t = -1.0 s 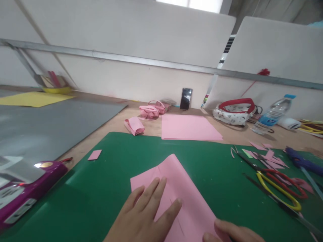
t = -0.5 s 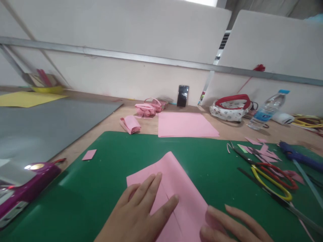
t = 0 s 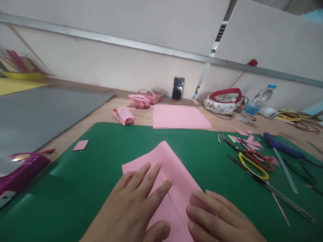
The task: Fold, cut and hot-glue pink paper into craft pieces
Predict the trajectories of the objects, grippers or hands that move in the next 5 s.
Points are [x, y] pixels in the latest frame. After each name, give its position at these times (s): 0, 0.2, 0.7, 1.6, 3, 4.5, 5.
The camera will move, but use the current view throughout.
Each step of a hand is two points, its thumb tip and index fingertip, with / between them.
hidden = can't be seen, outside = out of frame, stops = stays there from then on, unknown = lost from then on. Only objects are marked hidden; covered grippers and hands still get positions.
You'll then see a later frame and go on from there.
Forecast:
folded pink paper sheet: [164, 196] [164, 198] [164, 198] [163, 194] [166, 200] [168, 200] [169, 202]
left hand: [166, 226]/[172, 183] [162, 224]/[172, 183] [174, 222]/[171, 184] [174, 213]/[184, 187] [187, 208]/[184, 183] [174, 208]/[190, 183] [187, 217]/[192, 185]
right hand: [205, 236]/[191, 229] [206, 239]/[189, 230] outside/[191, 229] outside/[192, 223] outside/[199, 239] [209, 228]/[192, 190] outside/[229, 237]

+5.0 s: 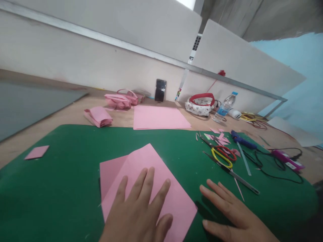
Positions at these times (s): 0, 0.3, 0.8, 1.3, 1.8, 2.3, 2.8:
folded pink paper sheet: [147, 200] [136, 198] [135, 195] [135, 197] [135, 199] [134, 201] [135, 203]
left hand: [165, 211]/[170, 181] [153, 229]/[150, 229] [151, 237]/[159, 188] unknown
right hand: outside/[199, 219] [196, 192]/[175, 179] [165, 191]/[157, 164] [180, 206]/[169, 173] [176, 205]/[167, 181] [167, 213]/[160, 177] [182, 229]/[170, 186]

